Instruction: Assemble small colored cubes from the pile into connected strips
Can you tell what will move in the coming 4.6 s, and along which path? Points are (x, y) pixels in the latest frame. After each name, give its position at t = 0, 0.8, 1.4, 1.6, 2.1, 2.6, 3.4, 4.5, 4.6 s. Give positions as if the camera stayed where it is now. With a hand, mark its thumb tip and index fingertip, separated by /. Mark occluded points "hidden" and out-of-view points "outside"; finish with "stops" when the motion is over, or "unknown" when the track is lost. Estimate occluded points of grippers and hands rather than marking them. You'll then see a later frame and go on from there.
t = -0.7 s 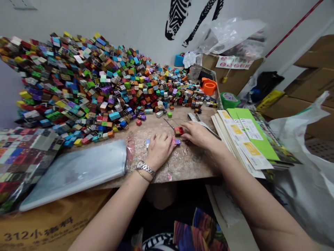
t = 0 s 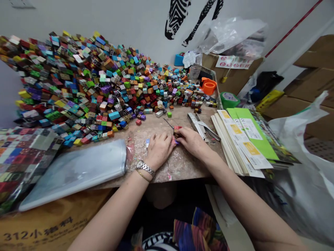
red cube block: (177, 129) (178, 129) (176, 128) (176, 129) (177, 129) (177, 129) (183, 136) (180, 138) (180, 138)
right hand: (179, 138)/(175, 134) (179, 137)/(173, 135) (177, 137)/(172, 135) (177, 138)/(172, 136) (180, 140)/(175, 138) (183, 132)/(179, 124) (184, 139)/(182, 136) (185, 142)/(179, 138) (185, 141)/(179, 137)

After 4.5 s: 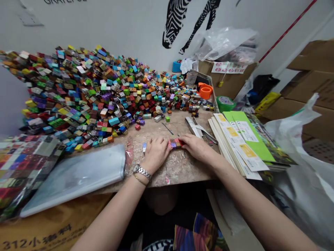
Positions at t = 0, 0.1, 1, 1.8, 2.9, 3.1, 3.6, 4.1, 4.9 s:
dark purple cube piece: hidden hidden hidden hidden (140, 121) (147, 125) (167, 127) (187, 139) (188, 141)
left hand: (172, 147)/(169, 143) (171, 147)/(169, 142) (167, 151)/(165, 140) (164, 151)/(161, 144) (168, 150)/(165, 147) (168, 150)/(165, 146) (168, 148)/(166, 143) (169, 148)/(168, 142) (177, 149)/(177, 141)
right hand: (183, 145)/(178, 142) (183, 145)/(177, 141) (183, 145)/(177, 140) (183, 148)/(177, 139) (139, 122)/(142, 122) (148, 124)/(150, 123) (169, 127)/(171, 127) (188, 138)/(191, 139) (192, 142)/(185, 140)

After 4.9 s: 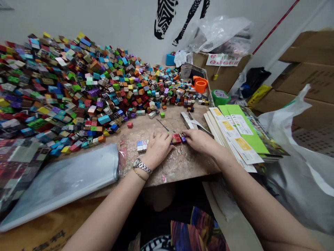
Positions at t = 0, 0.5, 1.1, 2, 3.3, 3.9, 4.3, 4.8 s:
multicolored cube strip: (172, 139) (172, 140) (169, 140) (161, 143) stops
left hand: (173, 146)/(172, 138) (173, 145)/(173, 138) (167, 144)/(168, 136) (147, 152)/(145, 141) (144, 151)/(143, 141) (141, 151)/(143, 140) (139, 151)/(141, 139) (136, 150)/(137, 138)
right hand: (187, 138)/(181, 137) (186, 139)/(180, 135) (185, 142)/(180, 133) (183, 147)/(178, 141) (170, 154)/(163, 145) (164, 156)/(157, 146) (159, 156)/(152, 147) (156, 158)/(148, 148)

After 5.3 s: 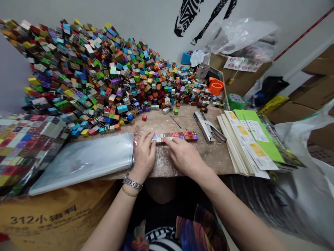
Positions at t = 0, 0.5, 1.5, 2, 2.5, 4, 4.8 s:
left hand: (155, 141)/(156, 132) (166, 142)/(165, 131) (167, 141)/(167, 133) (160, 133)/(159, 127) (165, 137)/(162, 130) (161, 136)/(163, 132) (156, 134)/(157, 128)
right hand: (170, 147)/(164, 139) (189, 141)/(187, 128) (189, 141)/(185, 131) (185, 125)/(180, 119) (199, 140)/(190, 132) (195, 137)/(188, 128) (167, 109)/(164, 111)

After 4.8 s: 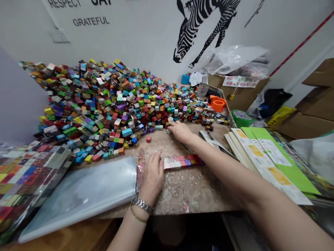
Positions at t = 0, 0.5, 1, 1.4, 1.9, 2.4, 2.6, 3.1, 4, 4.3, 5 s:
multicolored cube strip: (181, 162) (180, 162) (169, 165) (165, 167) (194, 161) (193, 160) (168, 165) (179, 162) stops
pale gray cube block: (169, 130) (170, 136) (157, 156) (158, 162) (156, 165) (158, 164) (156, 162) hidden hidden hidden hidden
left hand: (162, 159)/(163, 151) (156, 157)/(156, 147) (152, 156)/(147, 144) (151, 156)/(146, 144) (152, 156)/(146, 144) (156, 158)/(148, 146) (159, 161)/(156, 152) (161, 171)/(157, 156) stops
right hand: (172, 130)/(169, 131) (174, 133)/(171, 134) (163, 158)/(157, 157) (163, 163)/(152, 154) (161, 168)/(153, 159) (161, 168)/(152, 157) (167, 158)/(162, 148) (176, 129)/(174, 121) (165, 117)/(167, 114) (162, 116)/(166, 110) (164, 120)/(166, 115)

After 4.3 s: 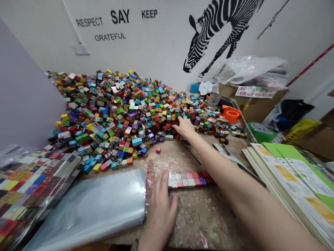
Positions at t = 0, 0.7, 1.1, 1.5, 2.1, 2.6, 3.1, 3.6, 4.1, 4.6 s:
multicolored cube strip: (190, 180) (191, 180) (190, 179) (195, 180) (196, 180) (195, 181) (186, 185) (175, 183) stops
dark red cube block: hidden (176, 129) (174, 129) (179, 145) (186, 159) (184, 160) (181, 170) (176, 179) (173, 179) (172, 180)
left hand: (172, 192)/(167, 171) (171, 190)/(167, 171) (171, 190)/(166, 171) (173, 188)/(169, 171) (176, 187)/(170, 170) (173, 185)/(170, 170) (167, 182)/(161, 169) (163, 181)/(153, 165) stops
right hand: (172, 125)/(177, 119) (175, 130)/(176, 124) (175, 133)/(176, 127) (181, 150)/(181, 145) (190, 166)/(183, 151) (186, 165)/(181, 156) (184, 176)/(178, 165) (178, 186)/(172, 175) (177, 186)/(171, 170) (176, 186)/(171, 173)

